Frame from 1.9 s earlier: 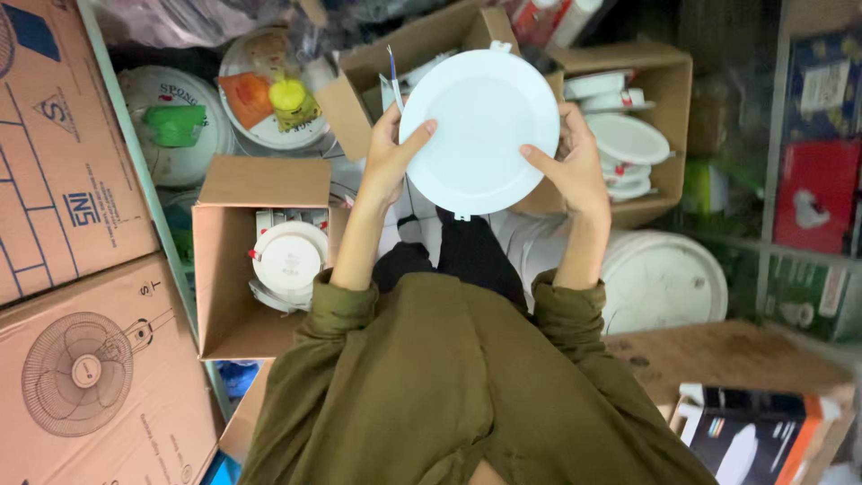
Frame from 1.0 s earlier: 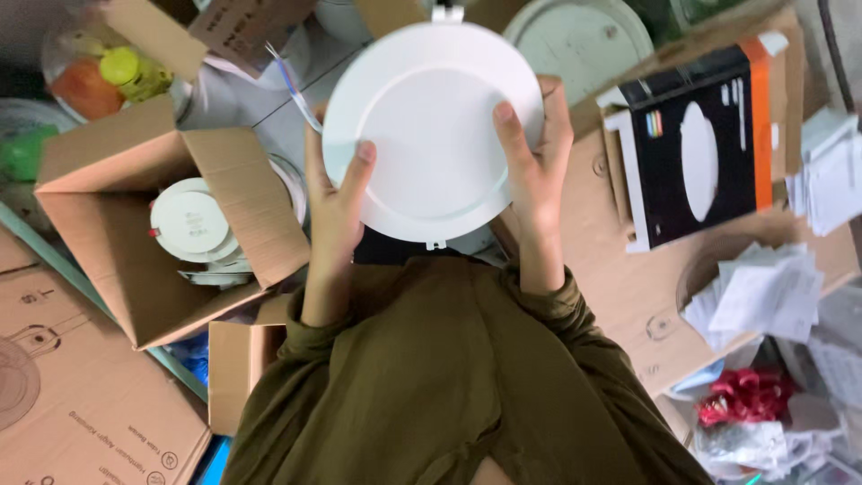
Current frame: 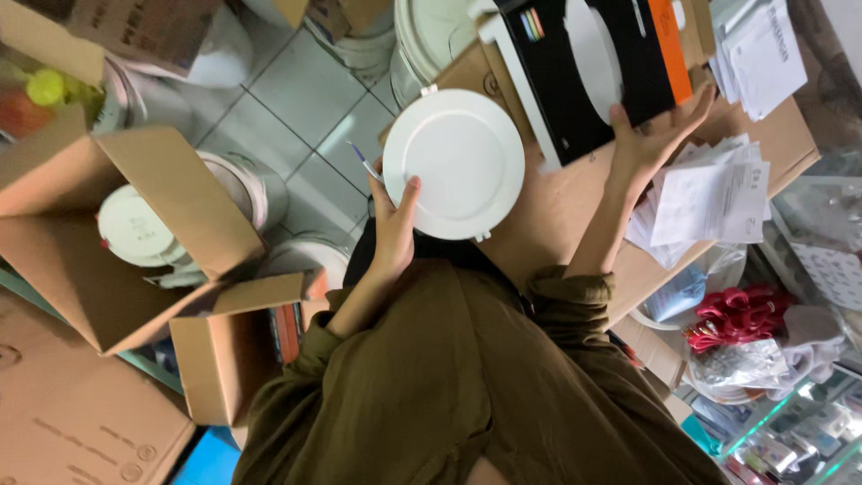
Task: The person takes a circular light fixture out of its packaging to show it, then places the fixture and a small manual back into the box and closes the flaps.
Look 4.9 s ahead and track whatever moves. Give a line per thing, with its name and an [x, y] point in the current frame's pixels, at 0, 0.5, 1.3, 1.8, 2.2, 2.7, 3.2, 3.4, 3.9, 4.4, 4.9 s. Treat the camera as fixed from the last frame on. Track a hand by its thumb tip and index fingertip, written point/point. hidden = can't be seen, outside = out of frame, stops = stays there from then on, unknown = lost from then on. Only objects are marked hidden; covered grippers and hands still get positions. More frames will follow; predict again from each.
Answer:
round white LED downlight: [454, 164] [457, 155] [433, 168] [407, 182] stops
black and orange product box: [595, 65] [690, 46] [445, 174] [364, 191] [355, 197] [349, 191] [366, 187] [365, 176] [369, 192] [368, 178] [369, 189]
left hand: [414, 179]/[387, 150] [417, 200]/[386, 162] [287, 272]/[301, 216] [258, 284]/[205, 250] [249, 296]/[257, 278] [237, 286]/[229, 257] [252, 286]/[264, 262] [236, 289]/[210, 240] [184, 413]/[151, 264] [223, 371]/[178, 294] [216, 372]/[202, 310]
right hand: [613, 108]/[711, 85] [726, 95]/[804, 96] [537, 179]/[543, 134] [421, 164]/[406, 149] [362, 189]/[376, 150] [382, 184]/[379, 140] [396, 173]/[407, 151] [410, 152]/[420, 124] [405, 192]/[368, 135] [419, 203]/[358, 177] [402, 230]/[351, 178]

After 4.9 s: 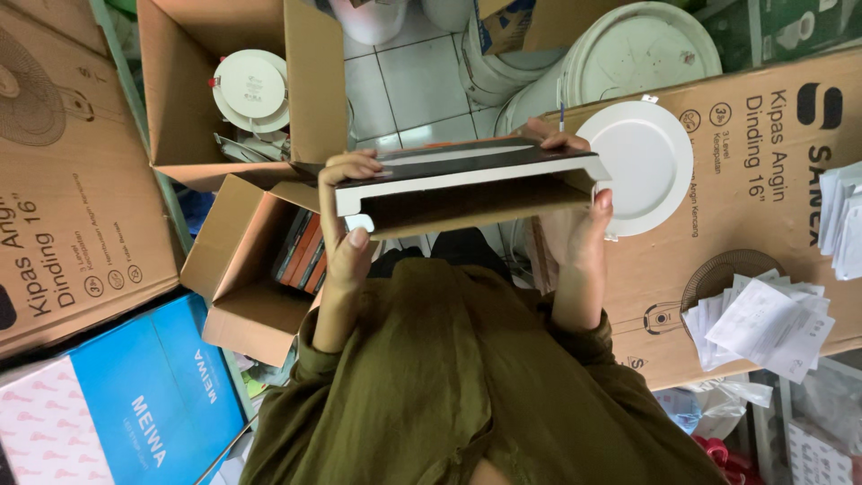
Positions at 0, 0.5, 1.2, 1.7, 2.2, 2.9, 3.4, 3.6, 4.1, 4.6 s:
black and orange product box: [469, 182] [479, 178] [479, 177] [464, 177] [469, 175] [464, 175] [431, 164] [447, 155] [443, 154] [443, 180]
left hand: [363, 226]/[362, 174] [384, 220]/[378, 185] [404, 248]/[357, 173] [383, 235]/[368, 192] [385, 222]/[377, 207] [362, 235]/[379, 195] [424, 281]/[406, 233] [408, 256]/[386, 223] [386, 238]/[344, 234] [353, 240]/[309, 224]
right hand: [607, 199]/[550, 146] [606, 184]/[564, 139] [581, 181]/[580, 141] [599, 228]/[570, 156] [581, 197]/[568, 153] [548, 178]/[563, 127] [529, 192]/[556, 138] [543, 225]/[590, 115] [550, 216]/[581, 140] [574, 201]/[568, 177]

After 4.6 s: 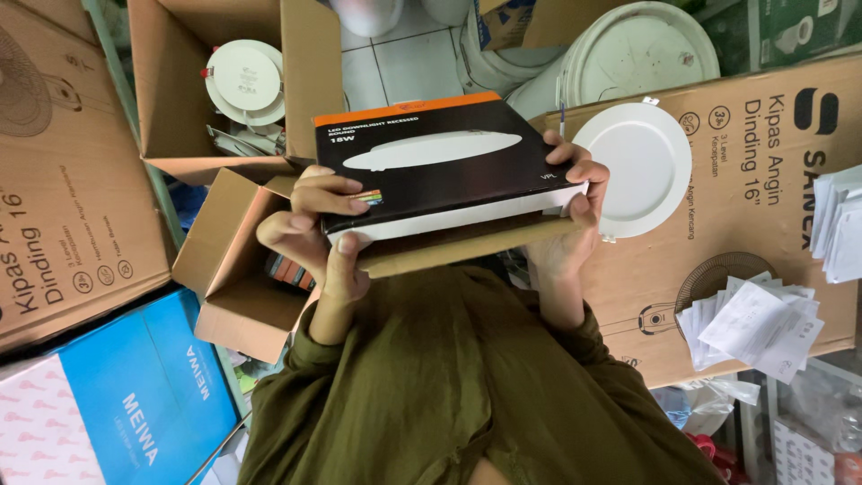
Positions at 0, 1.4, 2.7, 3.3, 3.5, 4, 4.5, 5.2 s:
black and orange product box: [444, 175] [451, 161] [445, 165] [448, 167] [450, 167] [456, 160] [459, 180] [446, 176]
left hand: [351, 235]/[307, 218] [377, 260]/[376, 233] [395, 217]/[342, 210] [392, 210]/[349, 197] [398, 210]/[356, 194] [408, 222]/[355, 184] [430, 242]/[394, 197] [415, 219]/[393, 197]
right hand: [576, 199]/[572, 175] [594, 192]/[590, 139] [535, 191]/[578, 164] [529, 186]/[573, 156] [532, 185]/[576, 157] [536, 197]/[581, 158] [505, 217]/[548, 157] [490, 217]/[519, 167]

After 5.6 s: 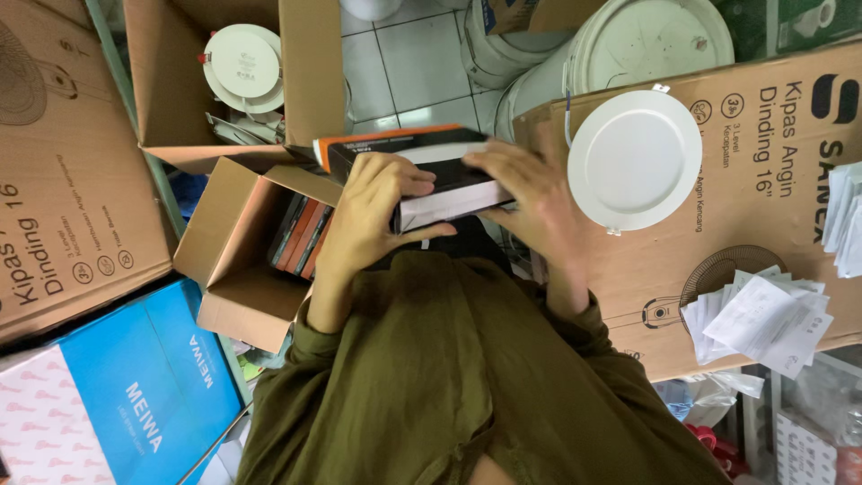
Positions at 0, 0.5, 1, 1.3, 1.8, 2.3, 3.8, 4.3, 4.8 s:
black and orange product box: [431, 172] [524, 88] [460, 147] [404, 151] [383, 148] [390, 169] [486, 158] [480, 190] [432, 156]
left hand: [446, 231]/[418, 186] [393, 219]/[316, 130] [369, 201]/[341, 138] [366, 200]/[382, 177] [350, 212]/[318, 191] [303, 159]/[310, 147] [372, 189]/[372, 179] [387, 208]/[396, 156] [385, 179]/[367, 168]
right hand: [475, 206]/[479, 154] [571, 163]/[561, 133] [609, 168]/[629, 104] [537, 155]/[557, 101] [535, 180]/[543, 162] [533, 217]/[532, 189] [544, 195]/[551, 170] [577, 185]/[548, 174] [562, 239]/[660, 139]

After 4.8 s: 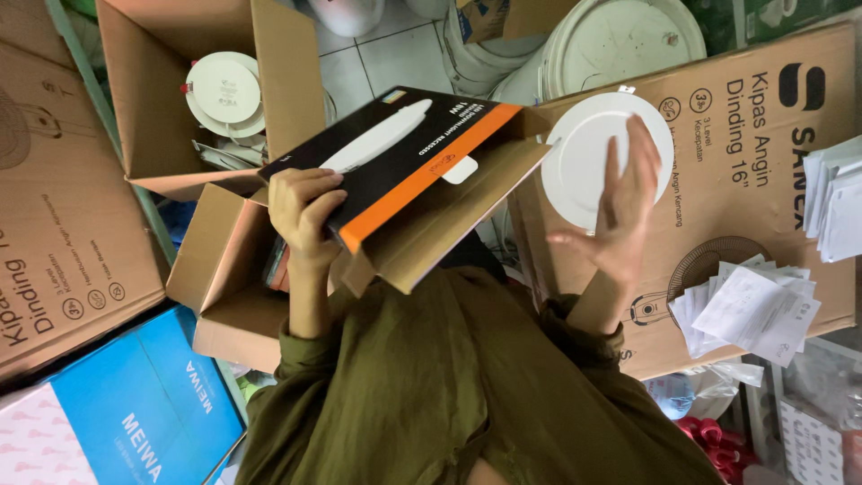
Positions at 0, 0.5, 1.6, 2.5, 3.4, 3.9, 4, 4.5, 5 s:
round white LED downlight: [601, 159] [601, 159] [601, 159] [607, 186] [459, 189] [447, 252] [456, 272] [478, 298] [556, 273]
black and orange product box: [401, 172] [428, 189] [402, 200] [415, 203] [375, 196] [381, 189] [392, 182] stops
left hand: [358, 199]/[338, 191] [351, 203]/[332, 187] [357, 230]/[338, 205] [383, 228]/[348, 174] [383, 213]/[350, 168] [384, 226]/[341, 175] [382, 240]/[339, 188] [373, 225]/[345, 200] [363, 219]/[326, 199]
right hand: [539, 241]/[620, 137] [484, 216]/[482, 217] [609, 170]/[653, 138] [668, 212]/[745, 201] [495, 201]/[515, 188] [499, 288]/[524, 271] [526, 314]/[524, 298] [542, 348]/[541, 343] [626, 331]/[630, 303]

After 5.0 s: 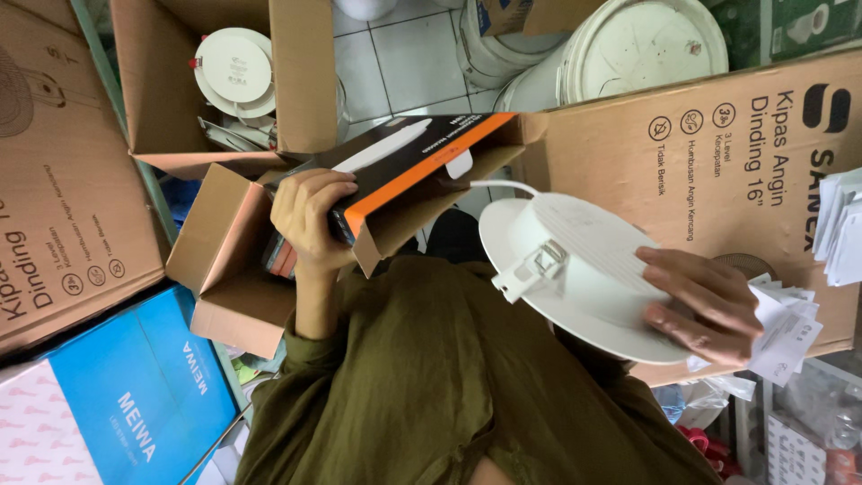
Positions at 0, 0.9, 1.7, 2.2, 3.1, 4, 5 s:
round white LED downlight: [586, 276] [582, 263] [440, 223] [422, 224] [462, 256] [650, 230] [641, 246]
black and orange product box: [411, 172] [414, 210] [434, 224] [428, 207] [470, 241] [661, 238] [668, 225]
small white folded manual: [846, 240] [846, 240] [846, 240] [846, 240] [846, 240] [833, 276] [823, 346]
left hand: [382, 206]/[347, 182] [406, 234]/[355, 186] [413, 247]/[375, 194] [382, 229]/[343, 197] [409, 242]/[380, 198] [630, 218]/[606, 161] [634, 226]/[635, 172]
right hand: [637, 339]/[646, 311] [635, 307]/[649, 283] [477, 248]/[472, 213] [497, 230]/[488, 225] [595, 344]/[601, 329] [768, 251]/[846, 236] [756, 367]/[776, 342]

